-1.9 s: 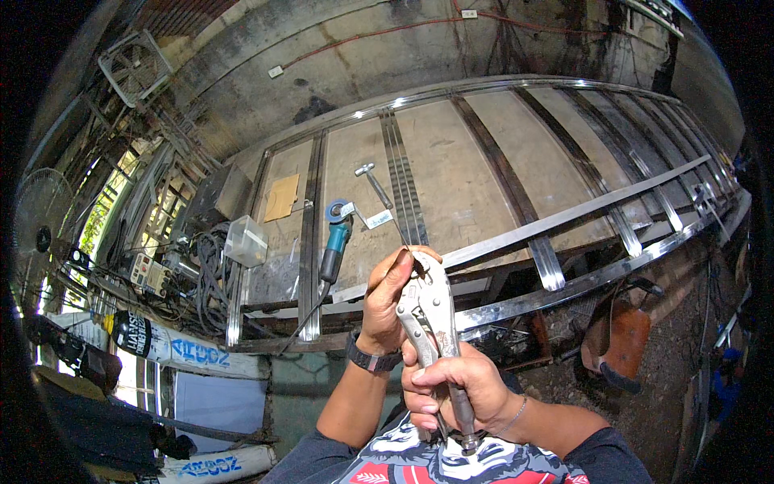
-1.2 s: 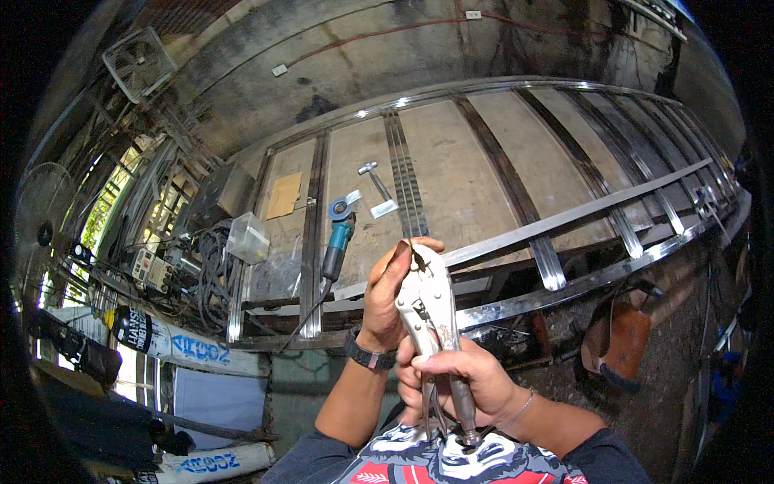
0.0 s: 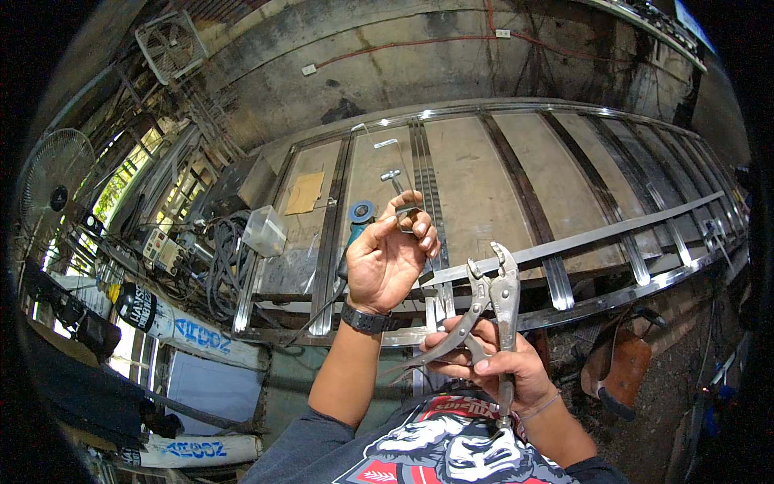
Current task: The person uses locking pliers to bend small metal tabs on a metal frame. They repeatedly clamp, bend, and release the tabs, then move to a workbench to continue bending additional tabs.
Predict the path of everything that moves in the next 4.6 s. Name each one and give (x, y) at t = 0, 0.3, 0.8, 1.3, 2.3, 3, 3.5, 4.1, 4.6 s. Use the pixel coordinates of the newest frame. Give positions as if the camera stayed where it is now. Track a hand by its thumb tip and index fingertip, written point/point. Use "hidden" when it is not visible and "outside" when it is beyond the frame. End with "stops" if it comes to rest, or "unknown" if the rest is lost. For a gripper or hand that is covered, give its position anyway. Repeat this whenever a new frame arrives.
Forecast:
silver locking pliers: (502, 309) (499, 310) (501, 303) (468, 306) (469, 300) (489, 299) (479, 294) (475, 299) (474, 301)
zigzag bent metal strip: (408, 208) (405, 203) (416, 203) (432, 210) (445, 219) (465, 216) (451, 217) (452, 222) (454, 228)
left hand: (387, 217)/(418, 193) (386, 213)/(411, 187) (399, 215)/(419, 199) (414, 218)/(433, 197) (408, 218)/(447, 217) (438, 204)/(481, 232) (417, 202)/(457, 238) (426, 207)/(445, 241) (430, 207)/(450, 243)
right hand: (482, 368)/(448, 324) (481, 374)/(443, 328) (477, 368)/(448, 318) (455, 365)/(430, 319) (456, 341)/(443, 317) (479, 337)/(459, 313) (463, 338)/(452, 314) (461, 346)/(451, 320) (460, 350)/(454, 328)

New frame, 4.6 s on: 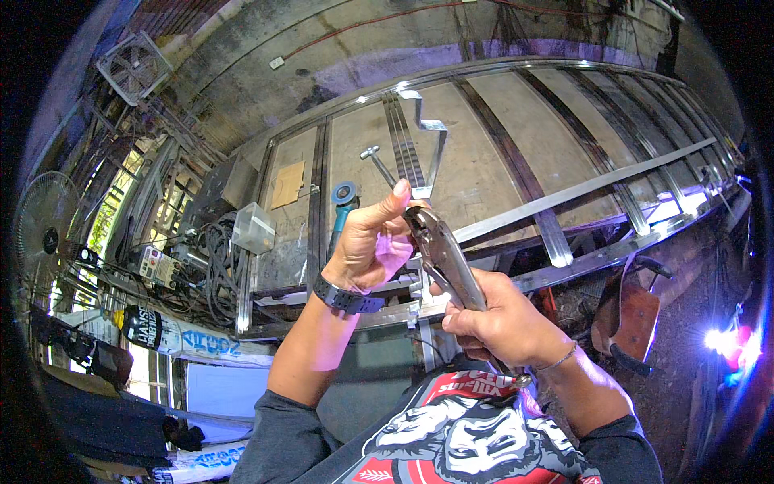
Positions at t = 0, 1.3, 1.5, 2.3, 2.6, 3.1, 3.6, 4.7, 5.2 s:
silver locking pliers: (453, 269) (463, 248) (459, 245) (476, 250) (467, 249) (454, 256) (470, 265) (471, 277) (484, 285)
zigzag bent metal strip: (421, 194) (414, 169) (413, 168) (387, 173) (402, 176) (420, 181) (435, 198) (444, 219) (455, 228)
left hand: (393, 176)/(421, 210) (391, 187)/(426, 199) (387, 180)/(432, 199) (381, 175)/(402, 210) (396, 181)/(420, 204) (421, 199)/(441, 209) (426, 207)/(436, 229) (436, 228)/(444, 236) (442, 263)/(461, 205)
right hand: (444, 324)/(436, 300) (449, 298)/(436, 274) (440, 282)/(441, 282) (470, 286)/(438, 269) (460, 292)/(423, 264) (446, 300)/(420, 265) (470, 305)/(439, 282) (462, 317)/(439, 292) (494, 330)/(456, 315)

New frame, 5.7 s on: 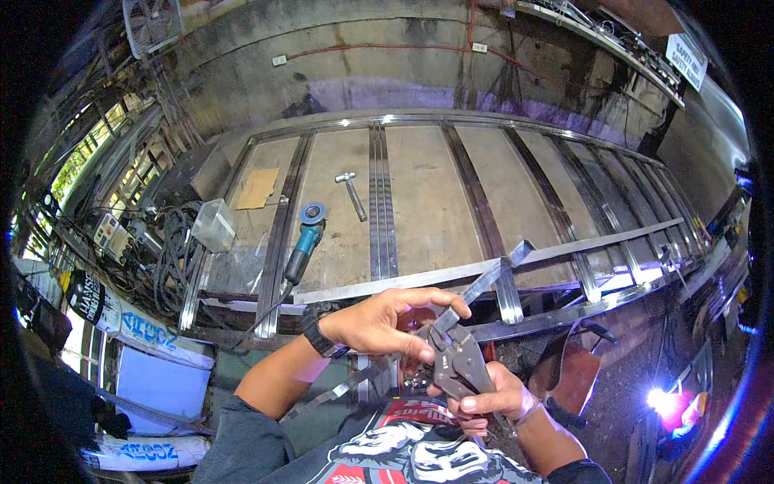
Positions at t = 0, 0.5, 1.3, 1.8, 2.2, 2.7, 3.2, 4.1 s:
silver locking pliers: (464, 371) (463, 389) (455, 399) (453, 363) (435, 352) (443, 361) (449, 343) (488, 334)
zigzag bent metal strip: (444, 322) (442, 343) (431, 358) (423, 313) (424, 303) (429, 318) (429, 295) (448, 319)
left hand: (433, 359)/(465, 313) (429, 395)/(464, 327) (419, 404)/(443, 349) (418, 331)/(431, 316) (407, 306)/(423, 312) (418, 326)/(422, 331) (417, 304)/(418, 295) (493, 370)/(485, 369)
right hand: (465, 409)/(433, 394) (460, 426)/(434, 415) (455, 436)/(439, 429) (441, 385)/(432, 379) (424, 375)/(426, 385) (435, 399)/(436, 396) (443, 379)/(440, 374) (483, 349)/(479, 351)

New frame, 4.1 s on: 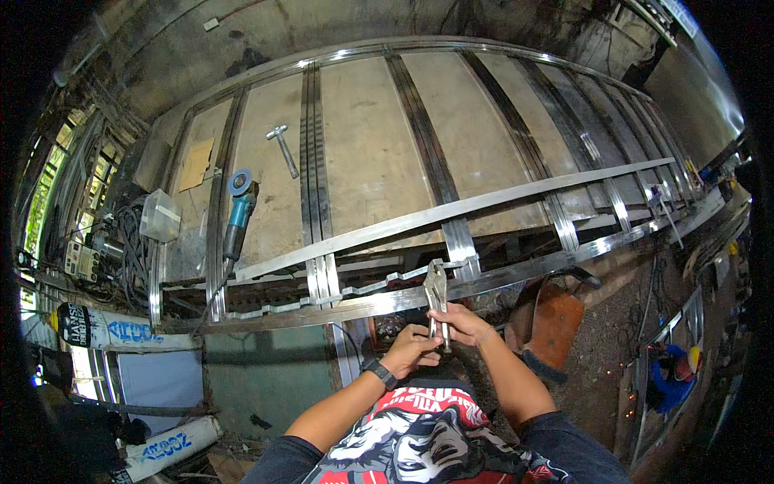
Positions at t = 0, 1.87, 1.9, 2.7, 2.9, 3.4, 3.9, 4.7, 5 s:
silver locking pliers: (437, 295) (521, 304) (521, 304) (486, 332) (468, 320) (446, 319) (438, 332) (444, 390) (448, 385)
zigzag bent metal strip: (389, 280) (444, 259) (443, 258) (458, 239) (455, 243) (421, 248) (390, 273) (397, 339) (400, 331)
left hand: (442, 338)/(436, 334) (424, 274)/(441, 256) (423, 273)/(441, 255) (418, 270)/(444, 240) (413, 271)/(434, 234) (394, 275)/(408, 243) (395, 300)/(403, 221) (389, 386)/(425, 312) (388, 359)/(423, 291)
right hand: (432, 312)/(429, 313) (506, 334)/(508, 312) (507, 336)/(508, 312) (458, 394)/(449, 338) (439, 376)/(437, 328) (422, 365)/(427, 349) (419, 380)/(423, 361) (449, 455)/(411, 407) (442, 444)/(410, 398)

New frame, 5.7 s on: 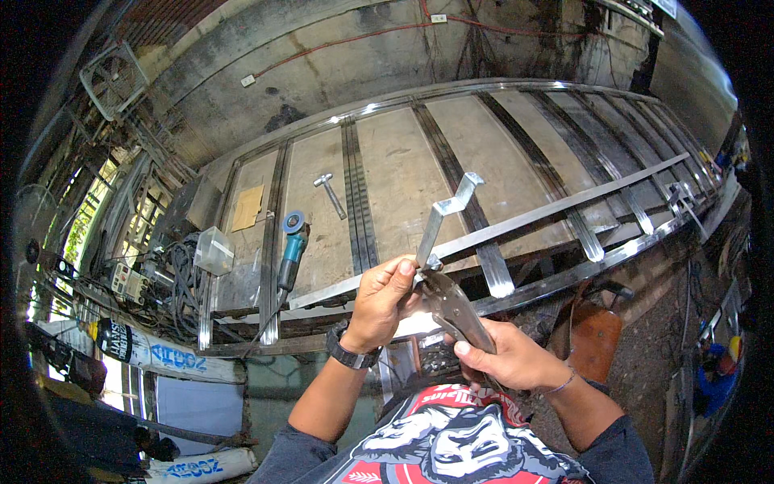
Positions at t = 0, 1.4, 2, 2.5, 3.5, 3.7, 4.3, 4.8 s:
silver locking pliers: (460, 317) (459, 288) (458, 276) (494, 274) (464, 238) (458, 234) (464, 233) (484, 246)
zigzag bent metal strip: (427, 261) (421, 230) (366, 219) (358, 196) (394, 196) (400, 198) (411, 203) (431, 239)
left hand: (402, 259)/(432, 270) (400, 244)/(416, 274) (352, 227)/(365, 260) (345, 200)/(357, 236) (372, 208)/(386, 246) (381, 209)/(393, 247) (399, 214)/(424, 221) (435, 252)/(435, 260)
right hand: (454, 348)/(450, 346) (448, 314)/(444, 314) (461, 307)/(460, 299) (502, 275)/(465, 267) (484, 272)/(466, 209) (490, 262)/(468, 198) (500, 264)/(474, 196) (520, 268)/(478, 201)

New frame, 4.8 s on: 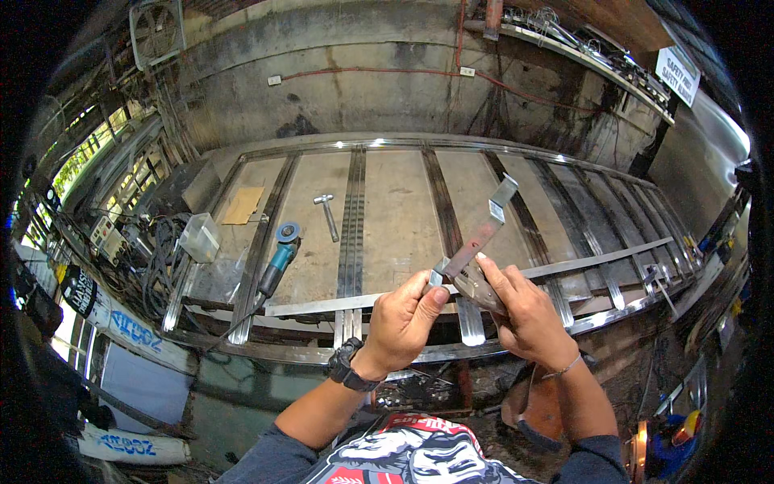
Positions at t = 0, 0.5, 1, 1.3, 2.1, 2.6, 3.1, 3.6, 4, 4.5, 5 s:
silver locking pliers: (480, 293) (488, 319) (486, 333) (479, 301) (494, 335) (462, 317) (463, 324) (463, 328) (442, 327) (433, 328) (454, 314)
zigzag bent metal strip: (438, 277) (454, 311) (448, 324) (439, 288) (381, 229) (418, 254) (422, 274) (425, 290) (411, 277) (393, 274) (419, 264)
left hand: (444, 289)/(438, 297) (459, 328)/(457, 305) (451, 341)/(455, 322) (438, 306)/(449, 299) (364, 227)/(402, 221) (396, 254)/(421, 241) (404, 280)/(423, 263) (422, 300)/(437, 273) (359, 255)/(423, 283) (350, 222)/(392, 272) (398, 268)/(424, 245)
right hand: (506, 317)/(485, 254) (502, 332)/(482, 285) (497, 354)/(478, 311) (506, 318)/(498, 278) (499, 336)/(451, 339) (445, 343)/(432, 330) (447, 348)/(450, 350) (448, 361)/(455, 366) (429, 362)/(431, 359) (419, 359)/(418, 355) (442, 349)/(440, 343)

